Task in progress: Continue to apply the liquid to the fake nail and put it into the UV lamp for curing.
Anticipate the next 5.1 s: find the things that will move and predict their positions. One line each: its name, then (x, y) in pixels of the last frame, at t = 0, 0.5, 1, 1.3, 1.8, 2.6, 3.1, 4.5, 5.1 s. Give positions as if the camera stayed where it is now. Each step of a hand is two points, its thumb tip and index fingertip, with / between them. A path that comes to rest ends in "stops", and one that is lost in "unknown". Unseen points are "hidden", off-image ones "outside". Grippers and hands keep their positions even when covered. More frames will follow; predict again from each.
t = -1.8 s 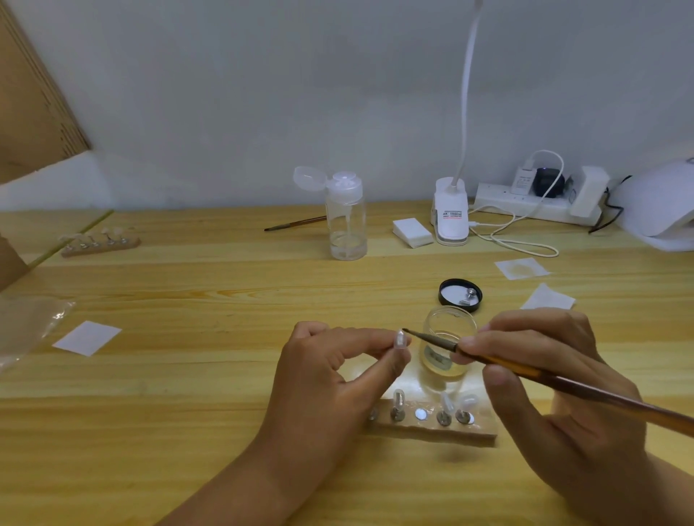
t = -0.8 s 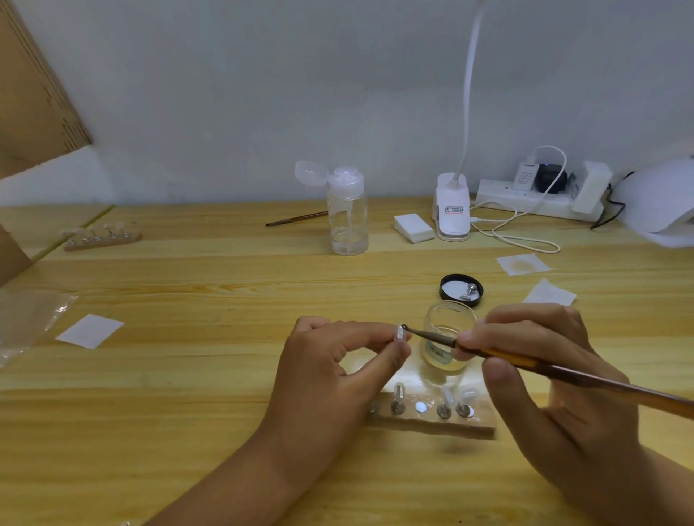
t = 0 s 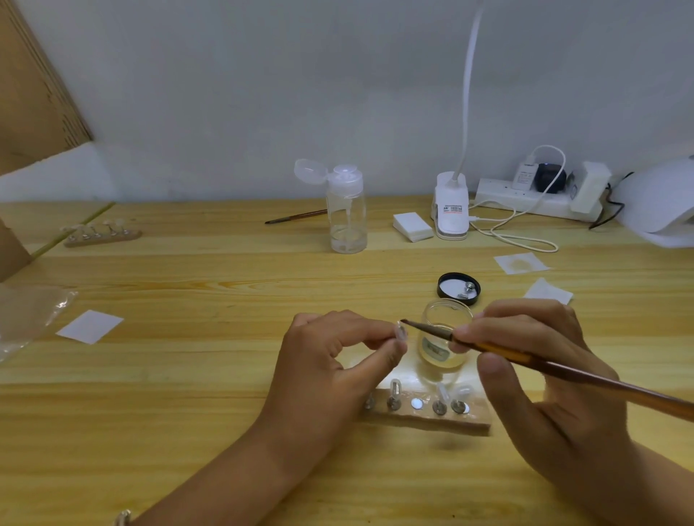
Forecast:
amber-handled nail brush: (545, 367) (529, 376) (550, 384) (530, 372) (540, 381) (535, 378) (537, 373) hidden (530, 379)
left hand: (410, 345)/(414, 341) (399, 345)/(412, 340) (398, 341)/(409, 336) (401, 341)/(409, 337) (401, 338)/(406, 332) stops
right hand: (492, 341)/(466, 330) (481, 347)/(453, 339) (486, 351)/(457, 358) (483, 342)/(455, 332) (482, 352)/(455, 348) (480, 345)/(456, 332) (484, 344)/(456, 332) unknown

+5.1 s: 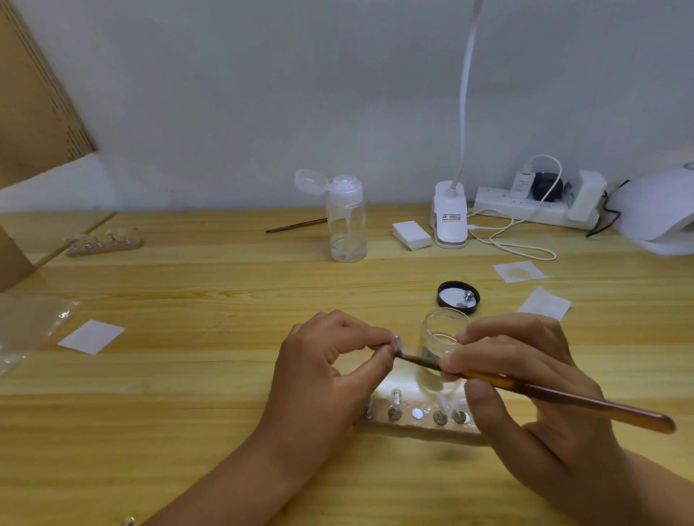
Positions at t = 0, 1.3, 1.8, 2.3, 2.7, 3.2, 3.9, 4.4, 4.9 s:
amber-handled nail brush: (529, 389) (547, 384) (538, 376) (530, 368) (532, 366) (531, 382) (528, 377) (526, 379) (529, 384)
clear fake nail on metal peg: (396, 344) (394, 339) (393, 335) stops
right hand: (476, 357)/(445, 357) (487, 357)/(459, 352) unknown

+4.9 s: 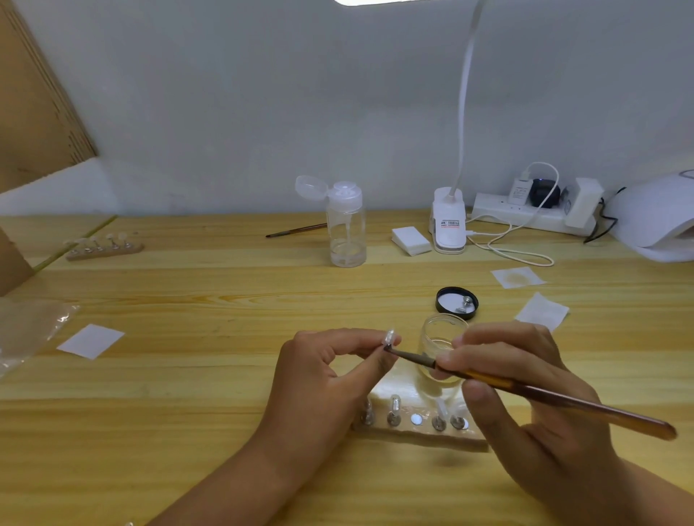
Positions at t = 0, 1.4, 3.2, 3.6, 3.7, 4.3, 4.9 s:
amber-handled nail brush: (527, 390) (534, 312) hidden (542, 398) (547, 403) (552, 399) (548, 396)
clear fake nail on metal peg: (388, 339) (400, 351) (404, 356) (406, 357) (404, 357) (405, 357) (402, 352)
left hand: (400, 350)/(405, 339) (416, 366)/(415, 359) stops
right hand: (474, 365)/(441, 357) (502, 315)/(478, 319) unknown

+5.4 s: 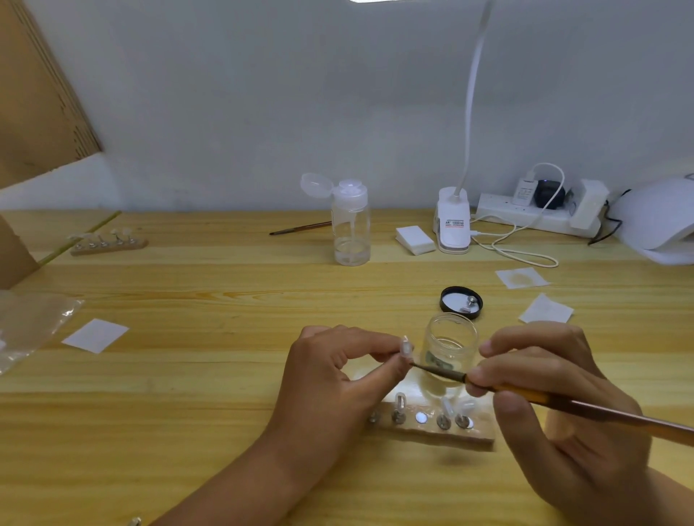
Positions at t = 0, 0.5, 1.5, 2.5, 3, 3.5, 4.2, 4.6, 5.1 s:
amber-handled nail brush: (555, 401) (557, 393) (568, 361) (559, 399) (562, 405) (564, 393) (552, 403) (548, 399) (547, 398)
left hand: (414, 358)/(416, 352) (417, 357)/(420, 332) (420, 362)/(422, 354) (415, 359)/(422, 353) (410, 356)/(418, 350) (409, 355)/(417, 350) stops
right hand: (502, 368)/(473, 374) (500, 364)/(470, 354) (521, 342)/(488, 338) (502, 365)/(474, 354) (504, 370)/(472, 366) (505, 362)/(476, 356) (491, 365)/(463, 356) (490, 365)/(462, 365) (491, 364)/(464, 355)

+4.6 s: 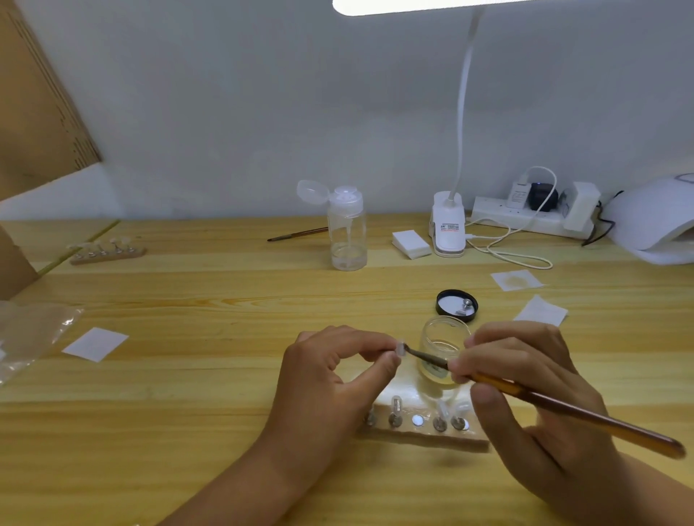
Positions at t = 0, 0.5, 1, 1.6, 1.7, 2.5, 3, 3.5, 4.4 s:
amber-handled nail brush: (538, 399) (537, 398) (541, 408) (549, 399) (550, 385) (541, 401) (531, 387) (561, 373) (558, 339)
clear fake nail on metal peg: (400, 349) (399, 345) (398, 343) (398, 341) (400, 344) (397, 348) (397, 347) (397, 347) (429, 416)
left hand: (402, 357)/(407, 353) (402, 354)/(407, 353) (400, 355)/(410, 346) (401, 355)/(411, 348) (404, 354)/(412, 351) (401, 360)/(403, 350) (401, 356)/(404, 353) (404, 349)/(408, 351) (435, 425)/(434, 417)
right hand: (482, 366)/(455, 367) (483, 365)/(457, 357) (478, 374)/(454, 359) (487, 365)/(459, 347) (493, 354)/(461, 337) (486, 372)/(457, 366) (484, 362)/(455, 352) (508, 351)/(477, 350) (508, 330)/(486, 329)

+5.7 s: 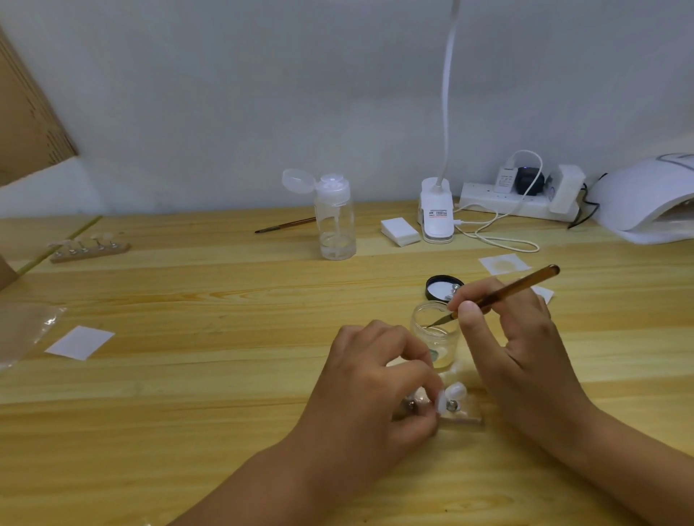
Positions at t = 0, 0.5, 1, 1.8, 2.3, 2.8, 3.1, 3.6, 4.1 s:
amber-handled nail brush: (493, 297) (487, 299) (493, 298) (545, 350) (532, 353) (540, 359) (537, 355) (535, 357) (526, 357)
clear fake nail on metal peg: (440, 403) (440, 408) (405, 351) (399, 335) stops
left hand: (436, 400)/(441, 397) (434, 403)/(435, 401) (412, 358)/(413, 354) (396, 346)/(406, 339) (400, 347)/(410, 344) (392, 344)/(404, 339) stops
right hand: (468, 303)/(451, 307) (464, 304)/(448, 310) (468, 303)/(450, 308) (499, 325)/(469, 320) (484, 330)/(457, 327) (482, 345)/(458, 341) (480, 333)/(459, 336) (476, 346)/(451, 344) (470, 341)/(449, 338)

